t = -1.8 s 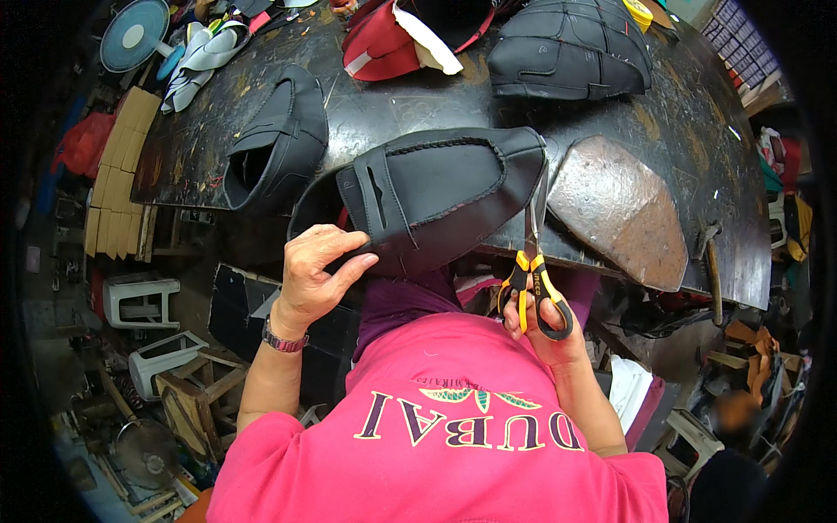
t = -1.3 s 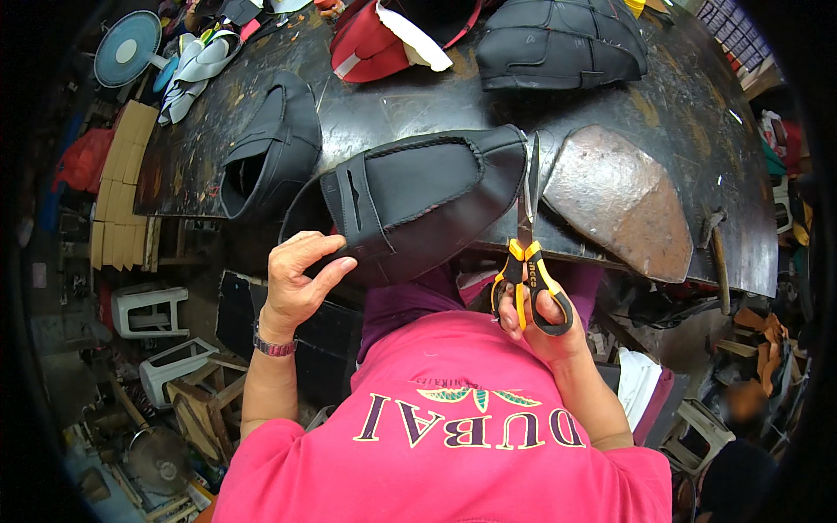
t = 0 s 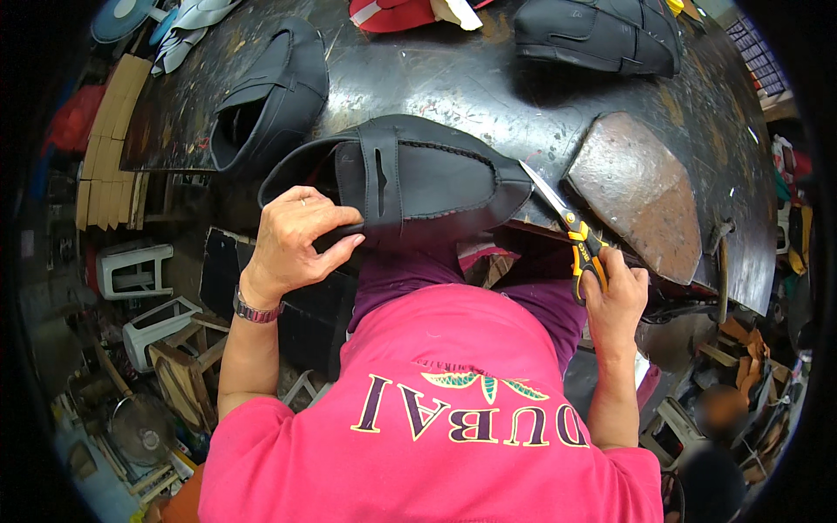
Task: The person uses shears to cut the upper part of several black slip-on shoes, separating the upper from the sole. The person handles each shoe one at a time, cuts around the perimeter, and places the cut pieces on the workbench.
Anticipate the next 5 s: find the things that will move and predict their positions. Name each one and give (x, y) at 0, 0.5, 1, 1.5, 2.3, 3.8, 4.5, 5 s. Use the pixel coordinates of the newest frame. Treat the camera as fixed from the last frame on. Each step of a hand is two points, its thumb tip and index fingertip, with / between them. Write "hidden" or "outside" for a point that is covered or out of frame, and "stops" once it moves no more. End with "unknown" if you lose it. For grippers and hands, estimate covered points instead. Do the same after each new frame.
yellow and black shears: (579, 233) (526, 216) (519, 210) (526, 215) (527, 208) (499, 229) (477, 251) (471, 279)
black loafer upper: (403, 180) (394, 178) (386, 193) (396, 202) (409, 213) (388, 184) (384, 178) (372, 179)
left hand: (358, 231)/(350, 219) (388, 204)/(386, 174) (397, 223)/(399, 191) (402, 233)/(408, 200) (401, 238)/(402, 218) (251, 155)/(299, 194) (252, 156)/(289, 186) (228, 185)/(280, 210)
right hand: (588, 276)/(600, 259) (558, 268)/(571, 236) (550, 257)/(558, 225) (558, 260)/(566, 229) (547, 256)/(560, 226) (540, 274)/(538, 248) (514, 286)/(514, 262) (504, 324)/(510, 293)

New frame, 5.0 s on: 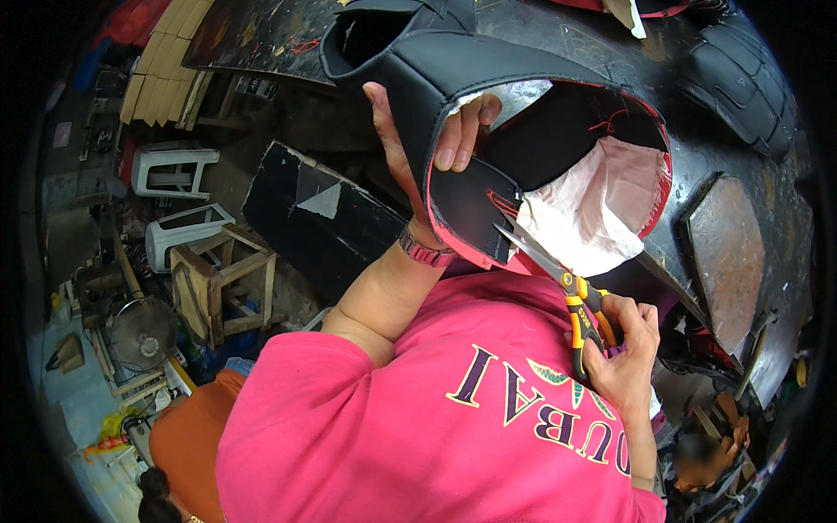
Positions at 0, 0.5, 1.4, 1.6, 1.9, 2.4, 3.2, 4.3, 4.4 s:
yellow and black shears: (570, 284) (559, 286) (540, 268) (539, 266) (589, 253) (634, 248) (621, 213) (678, 198) (676, 196)
black loafer upper: (539, 154) (531, 152) (531, 148) (534, 147) (530, 145) (567, 133) (555, 154) (582, 156) (582, 155)
left hand: (346, 97)/(417, 149) (338, 106)/(407, 155) (348, 108)/(418, 135) (352, 105)/(419, 133) (369, 66)/(424, 114) (477, 21)/(505, 45) (486, 189)/(503, 184) (605, 105)/(622, 105) (609, 106)/(613, 106)
right hand: (586, 338)/(603, 311) (557, 344)/(582, 322) (536, 324)/(562, 304) (534, 321)/(555, 306) (594, 304)/(608, 287) (635, 297)/(646, 281) (630, 267)/(646, 254) (693, 253)/(708, 232) (692, 252)/(705, 231)

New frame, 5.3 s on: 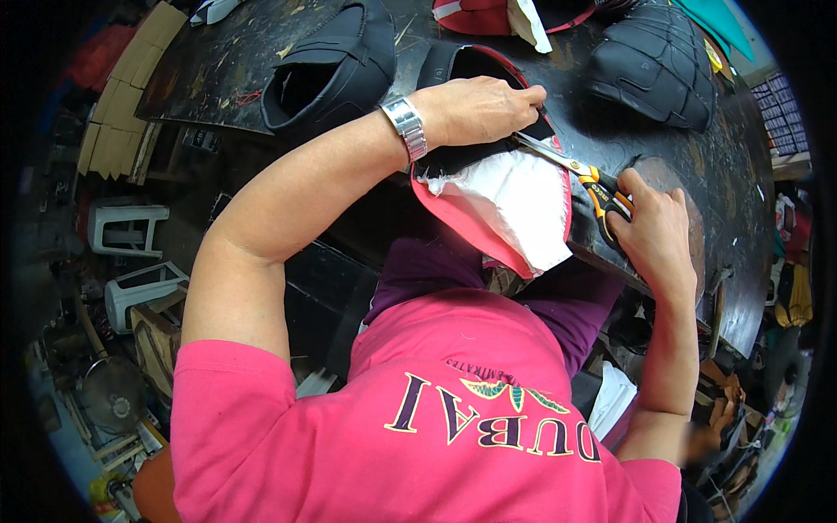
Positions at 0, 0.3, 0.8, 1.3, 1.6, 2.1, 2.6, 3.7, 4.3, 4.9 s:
yellow and black shears: (590, 175) (586, 174) (680, 233) (681, 219) stops
black loafer upper: (494, 163) (493, 162) (485, 152) (559, 173) (522, 196) (512, 170) (523, 90) (503, 117) (472, 132) (343, 55)
black loafer upper: (330, 73) (330, 73) (330, 73) (330, 73) (330, 73) (330, 73) (330, 73) (347, 62) (231, 65) (226, 49)
left hand: (515, 121)/(512, 114) (521, 114)/(518, 107) (452, 203)/(476, 188) (505, 155)/(529, 111) (478, 135)/(489, 123) (476, 95)/(486, 101) (350, 36)/(365, 18) (403, 142)/(389, 119) (266, 99)/(251, 101) (228, 75)/(220, 60)
right hand: (618, 213)/(624, 195) (611, 211)/(619, 197) (682, 269)/(695, 256) (628, 226)/(614, 149) (572, 174)/(569, 137) (513, 289)/(530, 258) (575, 264)/(572, 227) (538, 217)/(546, 195) (513, 241)/(520, 222) (393, 119)/(361, 70)

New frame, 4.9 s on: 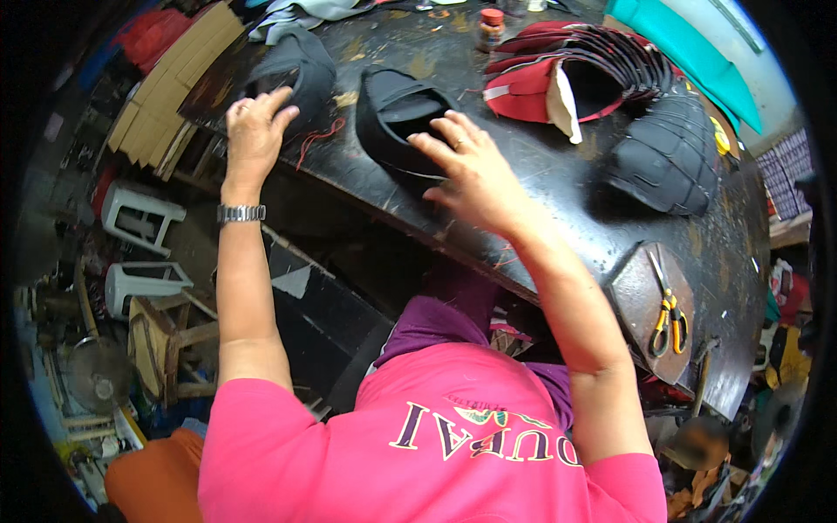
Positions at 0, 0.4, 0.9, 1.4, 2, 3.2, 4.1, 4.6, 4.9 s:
yellow and black shears: (668, 302) (668, 302) (675, 308) (680, 317) (680, 329) (571, 307) (574, 322) (614, 314) (628, 328)
black loafer upper: (403, 120) (423, 125) stops
black loafer upper: (290, 81) (312, 94) stops
black loafer upper: hidden (655, 176) (662, 184) (615, 178) (578, 253) (583, 239) (584, 243) (578, 243) (591, 257)
left hand: (293, 110)/(287, 92) (422, 120)/(426, 75) (607, 190)/(645, 175) (563, 65)/(593, 72) (577, 140)/(579, 119) (542, 235)/(540, 229) (540, 247)/(536, 243) (550, 221)/(547, 221) (619, 225)/(609, 200)
right hand: (438, 191)/(420, 141) (639, 261)/(649, 244) (659, 336)/(672, 320) (665, 348)/(688, 334) (671, 353)/(673, 351) (588, 337)/(573, 343) (598, 353)/(576, 355) (601, 358)/(607, 347) (603, 360)/(621, 356)

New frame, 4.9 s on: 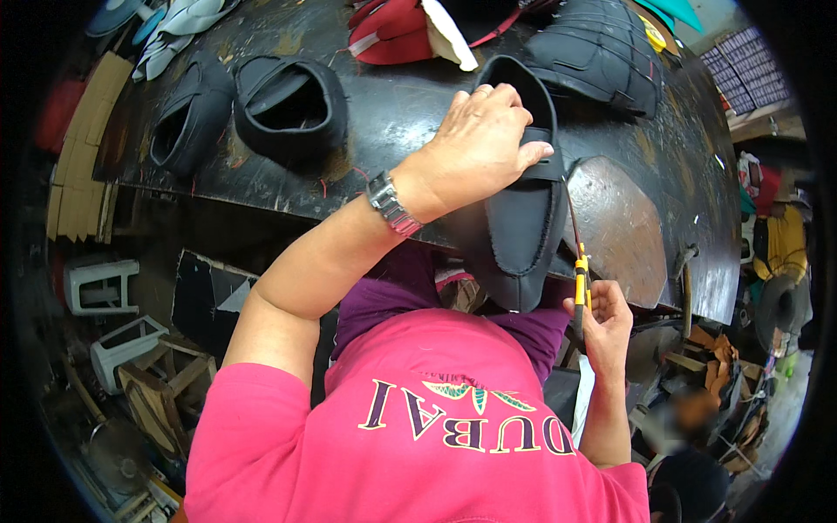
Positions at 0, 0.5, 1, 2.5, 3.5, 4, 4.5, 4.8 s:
yellow and black shears: (581, 265) (556, 258) (533, 274) (516, 262) (544, 232) (558, 215) (558, 200) (553, 200)
black loafer upper: (517, 194) (498, 194) (468, 213) (455, 201) (437, 210) (436, 210) (433, 207) (427, 210)
left hand: (541, 150)/(523, 123) (527, 145)/(516, 136) (492, 163)/(486, 134) (400, 125)/(414, 90) (406, 143)/(420, 104) (400, 147)/(415, 105) (388, 149)/(406, 104) (384, 162)/(408, 104)
right hand: (565, 301)/(584, 293) (542, 293)/(563, 290) (525, 314)/(541, 301) (526, 303)/(541, 291) (576, 267)/(580, 247) (594, 249)/(597, 228) (600, 225)/(598, 206) (596, 224)/(593, 207)

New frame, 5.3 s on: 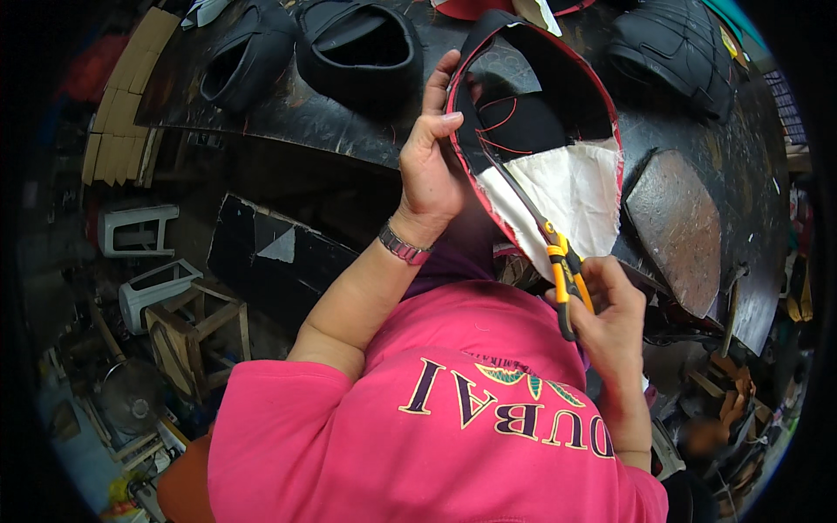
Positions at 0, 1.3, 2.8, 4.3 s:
yellow and black shears: (556, 246) (541, 249) (710, 225) (685, 179)
black loafer upper: (539, 144) (530, 159) (542, 148) (339, 46)
left hand: (453, 116)/(458, 54) (444, 158)/(439, 88) (529, 293)/(544, 254) (448, 71)/(424, 55)
right hand: (573, 294)/(582, 278) (546, 296)/(561, 281) (694, 247)/(697, 246) (674, 210)/(680, 203)

